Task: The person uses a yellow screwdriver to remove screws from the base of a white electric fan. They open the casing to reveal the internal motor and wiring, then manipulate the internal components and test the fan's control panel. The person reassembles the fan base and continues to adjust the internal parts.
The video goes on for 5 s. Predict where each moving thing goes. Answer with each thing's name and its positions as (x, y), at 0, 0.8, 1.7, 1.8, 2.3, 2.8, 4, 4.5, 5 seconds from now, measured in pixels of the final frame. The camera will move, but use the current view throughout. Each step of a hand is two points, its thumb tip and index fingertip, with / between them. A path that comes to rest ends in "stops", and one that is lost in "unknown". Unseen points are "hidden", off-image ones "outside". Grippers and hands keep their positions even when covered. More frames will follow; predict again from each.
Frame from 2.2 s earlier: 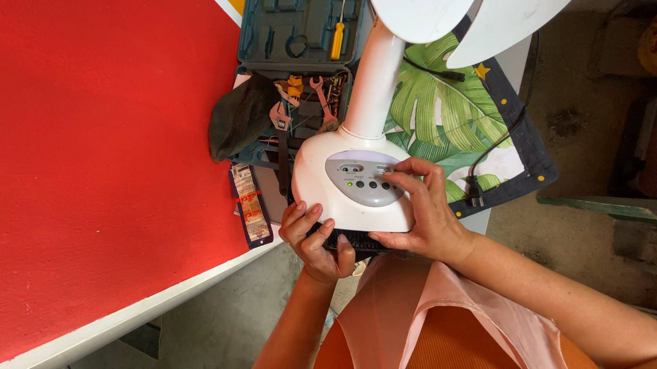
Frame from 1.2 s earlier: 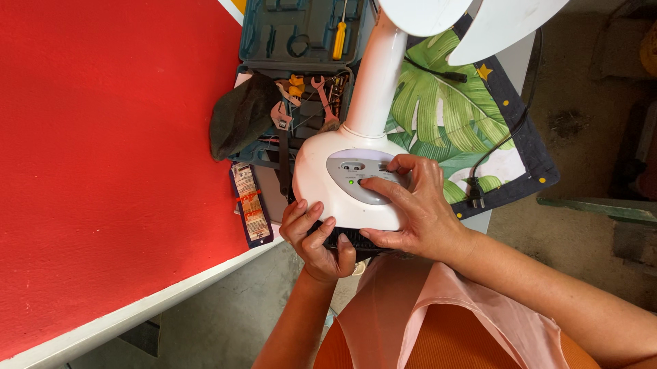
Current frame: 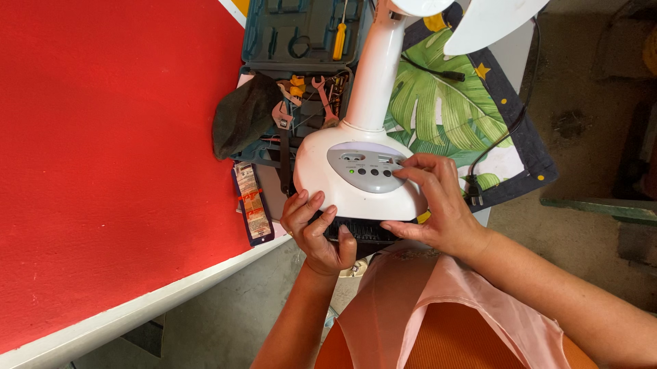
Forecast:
white electric fan: (361, 140) (361, 139) (361, 138) (361, 138) (360, 138) (361, 138) (358, 126) (357, 110) (371, 97)
black fan base cover: (361, 231) (359, 230) (359, 228) (359, 228) (358, 229) (355, 229) (363, 194) (331, 182) (342, 178)
left hand: (344, 226)/(334, 212) (343, 225)/(334, 211) (344, 224)/(333, 209) (344, 224)/(333, 209) (341, 225)/(334, 212) (341, 225)/(333, 211) (364, 178)/(355, 177) (413, 212)/(395, 198) (404, 194)/(403, 192)
right hand: (383, 226)/(399, 169) (374, 227)/(384, 166) (372, 221)/(386, 166) (368, 221)/(377, 167) (367, 222)/(366, 168) (365, 222)/(375, 157) (382, 151)/(381, 111) (390, 131)/(388, 99) (418, 115)/(410, 85)

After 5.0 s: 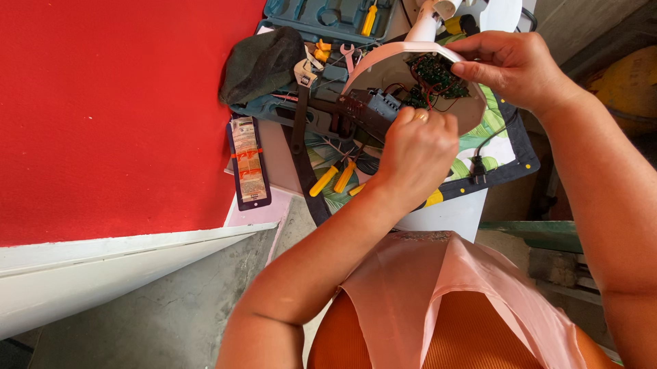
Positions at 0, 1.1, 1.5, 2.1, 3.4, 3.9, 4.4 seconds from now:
left hand: (440, 136)/(440, 135) (459, 131)/(442, 88) (459, 127)/(443, 94) (454, 132)/(445, 67) (455, 135)/(454, 115) (457, 127)/(447, 63) (459, 121)/(441, 83)
right hand: (458, 70)/(451, 49) (462, 76)/(452, 51) (462, 76)/(453, 49) (461, 75)/(453, 46) (461, 77)/(453, 48) (461, 69)/(462, 29) (462, 73)/(448, 43)

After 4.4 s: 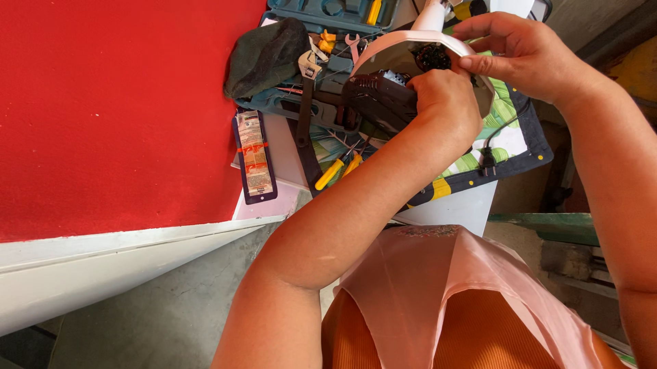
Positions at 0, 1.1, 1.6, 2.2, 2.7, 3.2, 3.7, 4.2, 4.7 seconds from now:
left hand: (463, 115)/(446, 77) (463, 110)/(452, 70) (466, 111)/(458, 107) (468, 111)/(460, 107) (458, 122)/(451, 49) (440, 114)/(446, 68) (440, 115)/(443, 80) (463, 92)/(450, 92) (457, 146)/(441, 135)
right hand: (468, 64)/(453, 34) (466, 64)/(462, 29) (470, 61)/(480, 17) (469, 59)/(484, 19) (465, 63)/(472, 15) (465, 63)/(465, 13) (465, 63)/(463, 21) (469, 79)/(488, 43) (461, 41)/(463, 31)

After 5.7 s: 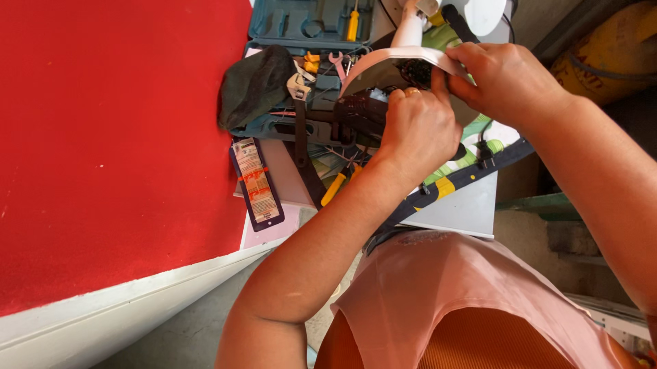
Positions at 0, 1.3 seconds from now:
white electric fan: (402, 57) (434, 56)
black fan base cover: (376, 119) (415, 127)
left hand: (449, 120)/(428, 70) (445, 125)/(443, 56)

